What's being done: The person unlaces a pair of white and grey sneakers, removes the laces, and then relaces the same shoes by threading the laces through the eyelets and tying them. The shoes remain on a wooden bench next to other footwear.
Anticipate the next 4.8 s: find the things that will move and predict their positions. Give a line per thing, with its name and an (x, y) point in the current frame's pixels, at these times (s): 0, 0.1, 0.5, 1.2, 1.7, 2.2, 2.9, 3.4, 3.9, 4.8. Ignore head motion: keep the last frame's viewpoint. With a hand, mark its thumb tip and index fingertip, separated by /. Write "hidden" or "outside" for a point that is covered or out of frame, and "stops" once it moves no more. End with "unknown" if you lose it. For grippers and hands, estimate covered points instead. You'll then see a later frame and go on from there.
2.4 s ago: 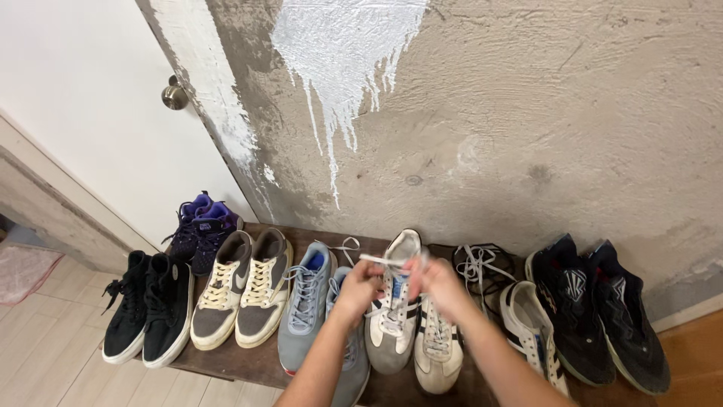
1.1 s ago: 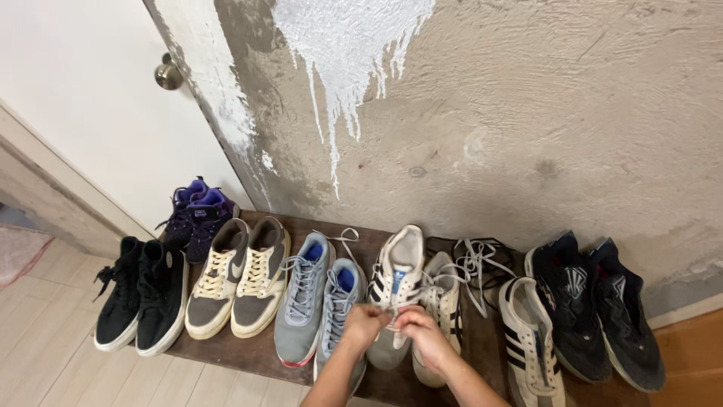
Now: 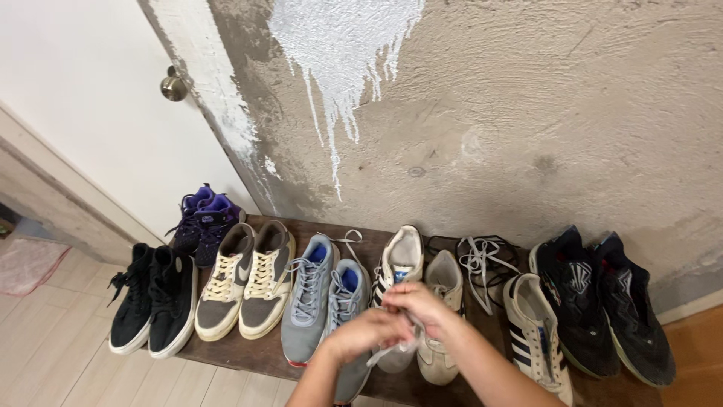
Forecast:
white striped sneaker with grey toe: (398, 288) (398, 288) (398, 288) (398, 293) (397, 301) (399, 298) (398, 303) (398, 303) (397, 289) (401, 302)
greyish-white shoelace: (398, 336) (391, 326) (389, 287) (400, 314) (400, 301) (399, 293) (395, 297) (383, 289) (396, 303) (414, 271)
left hand: (409, 330)/(412, 341) (387, 294)/(400, 322) (383, 262)/(393, 269) (391, 325)/(394, 315) (401, 295)/(394, 303) (411, 306)/(405, 306) (392, 291)/(379, 260) (361, 260)/(343, 237) (410, 341)/(386, 312) (411, 256)/(414, 262)
right hand: (387, 297)/(384, 302) (384, 296)/(382, 302) (398, 280)/(395, 285) (402, 319)/(404, 323) (411, 303)/(406, 292) (404, 271)/(397, 270) (409, 282)/(405, 290) (408, 278)/(405, 274) (393, 314)/(390, 316) (423, 297)/(413, 276)

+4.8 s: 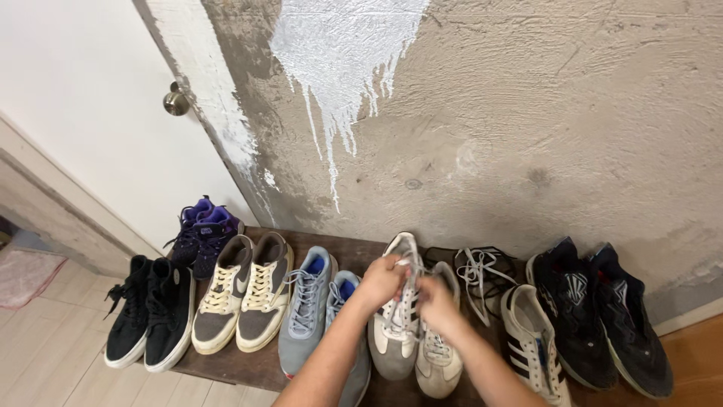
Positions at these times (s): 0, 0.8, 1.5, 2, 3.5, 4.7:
white striped sneaker with grey toe: (396, 313) (397, 307) (392, 306) (399, 307) (400, 313) (478, 350)
greyish-white shoelace: (409, 283) (420, 314) (391, 313) (413, 308) (512, 221) hidden
left hand: (406, 268)/(409, 273) (398, 349)/(400, 311) (364, 306)/(373, 310) (401, 319)/(402, 312) (395, 277)/(399, 259) (482, 349)/(490, 314)
right hand: (418, 308)/(408, 287) (430, 297)/(426, 300) (395, 332)/(394, 315) (431, 303)/(436, 307) (517, 219)/(521, 209) (520, 339)/(523, 331)

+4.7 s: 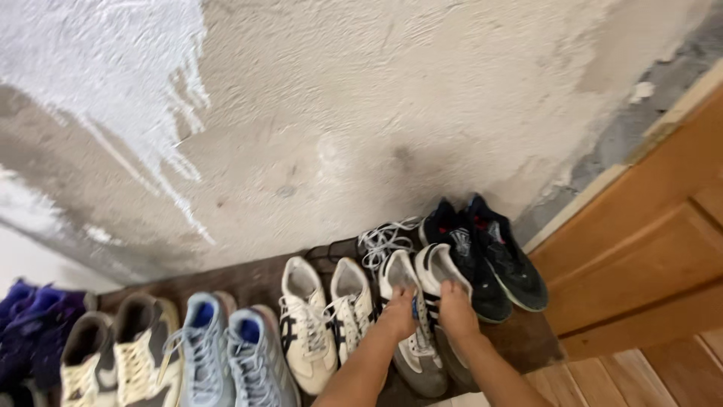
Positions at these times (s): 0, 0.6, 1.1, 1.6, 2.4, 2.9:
cream sneaker with crossed black stripes: (352, 311) (356, 331) (347, 337) (359, 334) stops
cream sneaker with crossed black stripes: (307, 326) (311, 325) (297, 332) (293, 336) (303, 327) (303, 327)
white shoelace of cream sneaker: (348, 319) (348, 319) (348, 319) (348, 319) (341, 303) (339, 292)
left hand: (414, 324)/(413, 287) (328, 318)/(312, 291) (302, 324)/(302, 294) (310, 316)/(311, 297) (325, 317)/(328, 303) (322, 278)/(326, 287)
right hand: (443, 300)/(443, 291) (340, 322)/(344, 289) (327, 324)/(330, 311) (352, 291)/(351, 291) (330, 290)/(333, 291) (350, 296)/(347, 298)

